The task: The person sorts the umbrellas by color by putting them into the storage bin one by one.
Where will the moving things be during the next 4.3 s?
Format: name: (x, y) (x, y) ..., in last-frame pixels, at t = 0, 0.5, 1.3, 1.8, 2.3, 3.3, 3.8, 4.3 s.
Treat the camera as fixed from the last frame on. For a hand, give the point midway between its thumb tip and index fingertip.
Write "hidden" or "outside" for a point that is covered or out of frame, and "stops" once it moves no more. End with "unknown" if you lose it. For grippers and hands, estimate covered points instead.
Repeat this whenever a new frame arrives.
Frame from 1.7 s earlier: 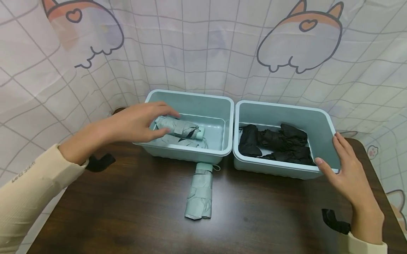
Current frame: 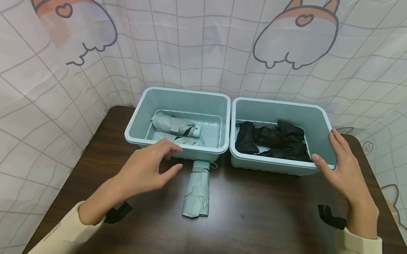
mint green folded umbrella: (197, 189) (197, 189) (197, 189) (198, 189) (197, 190) (194, 193) (191, 198) (186, 200)
left hand: (182, 159) (186, 166) (196, 171) (201, 171) (199, 177) (200, 176) (198, 179) (193, 178)

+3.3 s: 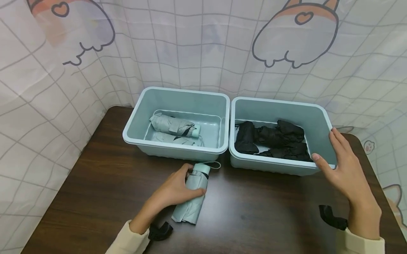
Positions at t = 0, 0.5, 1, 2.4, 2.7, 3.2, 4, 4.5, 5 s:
mint green folded umbrella: (193, 194) (190, 199) (185, 201) (181, 151) (184, 140) (192, 126) (205, 117) (206, 118) (207, 132)
left hand: (199, 177) (197, 179) (192, 179) (186, 134) (190, 123) (195, 111) (208, 103) (210, 104) (208, 106)

